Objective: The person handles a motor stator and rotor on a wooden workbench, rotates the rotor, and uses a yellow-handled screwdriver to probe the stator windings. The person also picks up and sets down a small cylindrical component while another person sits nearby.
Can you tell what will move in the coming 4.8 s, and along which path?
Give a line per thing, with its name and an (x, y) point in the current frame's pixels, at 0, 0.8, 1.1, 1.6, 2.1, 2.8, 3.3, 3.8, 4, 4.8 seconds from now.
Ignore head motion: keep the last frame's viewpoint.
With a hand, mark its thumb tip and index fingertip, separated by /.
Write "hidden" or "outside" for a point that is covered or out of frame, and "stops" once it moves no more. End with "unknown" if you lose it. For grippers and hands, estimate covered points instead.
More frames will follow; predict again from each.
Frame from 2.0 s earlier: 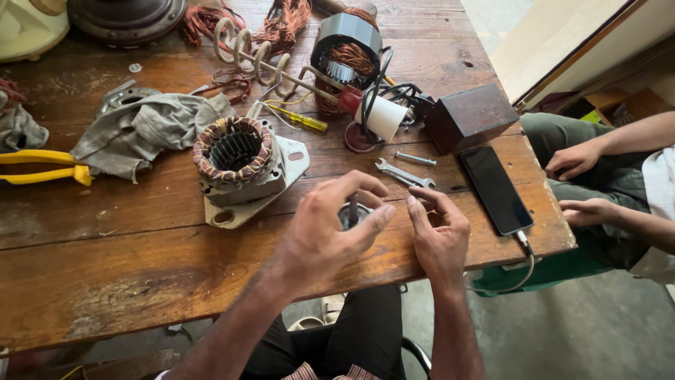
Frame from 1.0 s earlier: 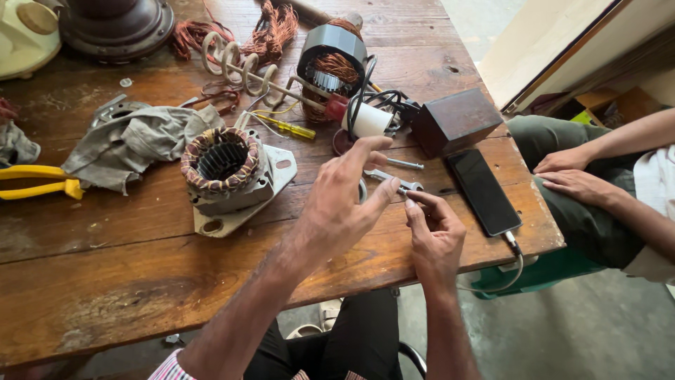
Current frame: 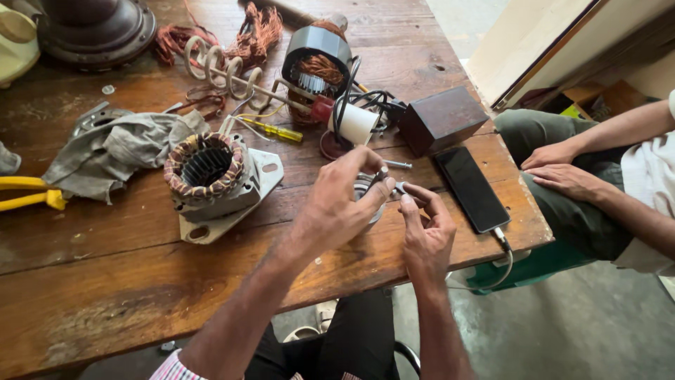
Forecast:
silver finned motor rotor with shaft: (367, 198) (367, 198) (367, 198) (367, 198) (367, 198) (367, 198) (367, 198) (290, 234) (289, 231) (304, 237)
left hand: (393, 181)/(383, 171) (415, 176)/(409, 165) (428, 171)/(424, 156) (426, 173)/(421, 152) (423, 167)/(418, 146) (351, 137)/(353, 149) (307, 236)/(275, 168) (321, 248)/(287, 196) (324, 245)/(281, 194) (316, 258)/(301, 206)
right hand: (405, 197)/(404, 185) (429, 199)/(432, 188) (434, 198)/(437, 190) (433, 200)/(436, 190) (433, 198)/(436, 189) (415, 192)/(414, 189) (361, 211)/(373, 181) (382, 218)/(395, 190) (385, 216)/(399, 189) (358, 216)/(355, 201)

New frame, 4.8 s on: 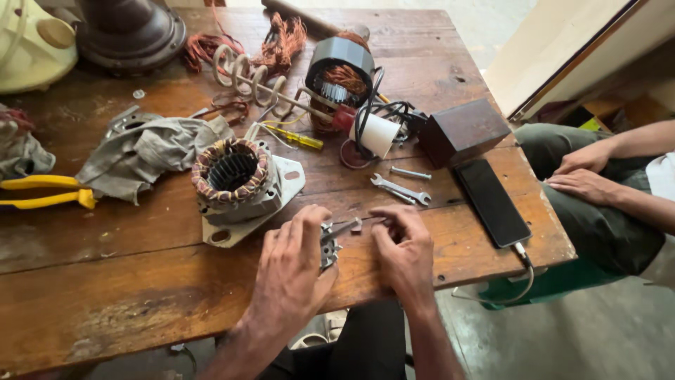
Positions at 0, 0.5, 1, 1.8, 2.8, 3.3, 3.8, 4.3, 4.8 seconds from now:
silver finned motor rotor with shaft: (326, 246) (323, 240) (341, 235) (333, 232) (331, 234) (332, 226) (336, 227) (349, 234) (352, 236)
small dark red washer: (355, 229) (381, 220) (406, 212) hidden hidden hidden hidden hidden hidden
left hand: (334, 267)/(322, 214) (346, 250)/(323, 208) (367, 251)/(353, 203) (359, 241)/(348, 207) (353, 253)/(342, 208) (348, 256)/(346, 210) (341, 258)/(350, 205) stops
right hand: (376, 226)/(373, 211) (376, 223)/(377, 215) (414, 219)/(413, 210) unknown

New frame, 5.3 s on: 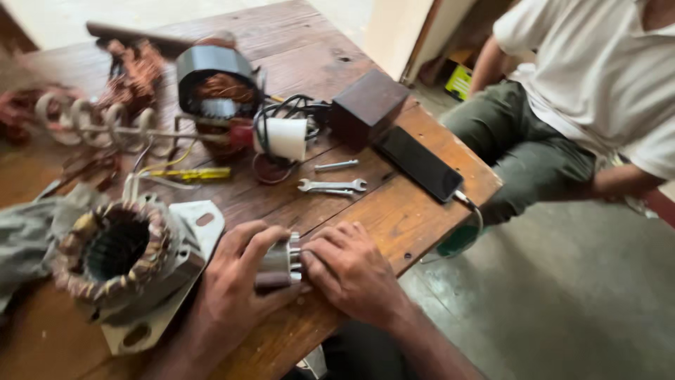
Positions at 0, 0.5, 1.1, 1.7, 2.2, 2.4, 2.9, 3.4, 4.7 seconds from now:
silver finned motor rotor with shaft: (276, 263) (277, 258) (275, 259) (275, 258) (276, 259) (275, 257) (274, 256) (275, 257) (272, 244)
left hand: (297, 291)/(282, 233) (297, 288)/(285, 227) (295, 287)/(284, 228) (299, 293)/(285, 229) (299, 288)/(286, 227) (300, 284)/(285, 224) (300, 283)/(285, 223) (303, 290)/(287, 228) (285, 268)/(280, 229)
right hand: (308, 262)/(306, 252) (315, 255)/(307, 248) (308, 263)/(300, 244) (324, 249)/(322, 241) (314, 260)/(306, 243) (307, 258)/(303, 242) (309, 257)/(304, 240) (317, 255)/(309, 240) (354, 215)/(347, 201)

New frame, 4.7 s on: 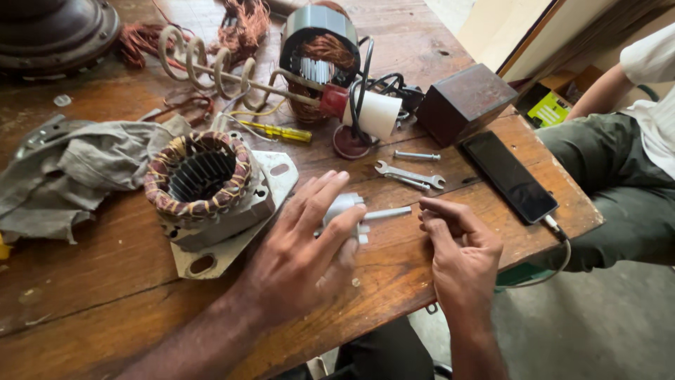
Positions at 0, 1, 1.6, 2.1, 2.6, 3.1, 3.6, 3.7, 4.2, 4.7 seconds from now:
silver finned motor rotor with shaft: (343, 220) (355, 238) (351, 232) (368, 235) (374, 230) (376, 231) (374, 233) (373, 235) stops
left hand: (349, 248)/(357, 206) (364, 266)/(364, 221) (363, 256)/(350, 221) (357, 260)/(360, 221) (370, 263)/(372, 206) (373, 273)/(375, 204) (375, 278)/(379, 199) (375, 279)/(379, 200) (359, 281)/(378, 206) (362, 282)/(380, 210)
right hand: (428, 214)/(424, 198) (427, 213)/(425, 197) (424, 214)/(424, 193) (431, 213)/(430, 195) (433, 221)/(436, 205) (408, 251)/(412, 239) (396, 265)/(397, 249) (398, 263)/(399, 247) (390, 264)/(397, 251) (393, 265)/(399, 255)

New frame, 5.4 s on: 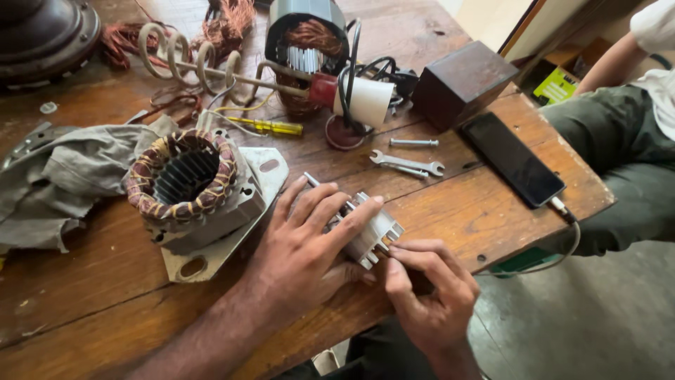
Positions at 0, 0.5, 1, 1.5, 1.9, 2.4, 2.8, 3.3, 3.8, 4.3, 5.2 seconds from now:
silver finned motor rotor with shaft: (368, 230) (368, 230) (367, 231) (366, 228) (365, 229) (368, 233) (370, 225) (378, 209) (387, 216) (385, 218) (371, 201)
small dark red washer: hidden hidden hidden hidden hidden hidden (404, 247) (430, 236) (426, 238) stops
left hand: (362, 274)/(376, 198) (368, 278)/(374, 198) (365, 269)/(367, 202) (363, 263)/(365, 199) (363, 264)/(360, 199) (369, 270)/(364, 194) (380, 276)/(350, 178) (350, 252)/(356, 206) (350, 264)/(340, 244) (355, 267)/(354, 233) (336, 242)/(337, 216)
right hand: (393, 259)/(394, 250) (402, 252)/(414, 240) (397, 255)/(404, 241) (380, 270)/(395, 249) (380, 273)/(390, 255) (382, 267)/(392, 254) (405, 255)/(414, 240) (424, 242)/(439, 226) (423, 244)/(436, 228) stops

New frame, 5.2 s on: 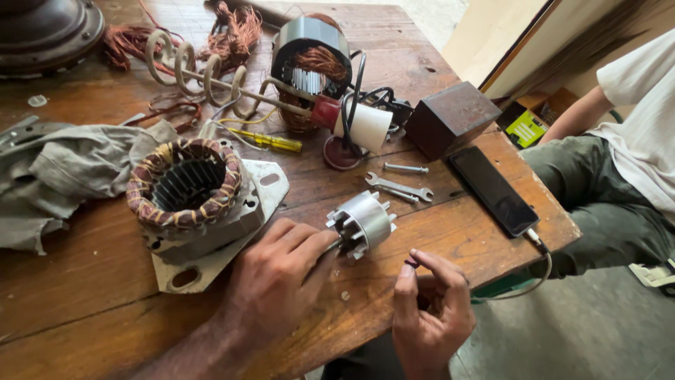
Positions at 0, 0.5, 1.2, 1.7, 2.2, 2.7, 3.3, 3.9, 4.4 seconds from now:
silver finned motor rotor with shaft: (363, 223) (357, 258) (355, 265) (353, 261) stops
left hand: (326, 260)/(329, 235) (314, 237)/(329, 208) (361, 277)/(365, 234) (359, 275)/(358, 214) (358, 274)/(353, 212) (358, 274)/(354, 215) (357, 273)/(355, 217) (356, 273)/(354, 219) (361, 287)/(355, 221)
right hand: (406, 268)/(420, 255) (403, 276)/(415, 263) (369, 298)/(379, 286) (358, 296)/(372, 289) (363, 289)/(377, 287) (360, 291)/(377, 288) (366, 282)/(378, 287) (361, 282)/(375, 285) (368, 288)/(376, 273)

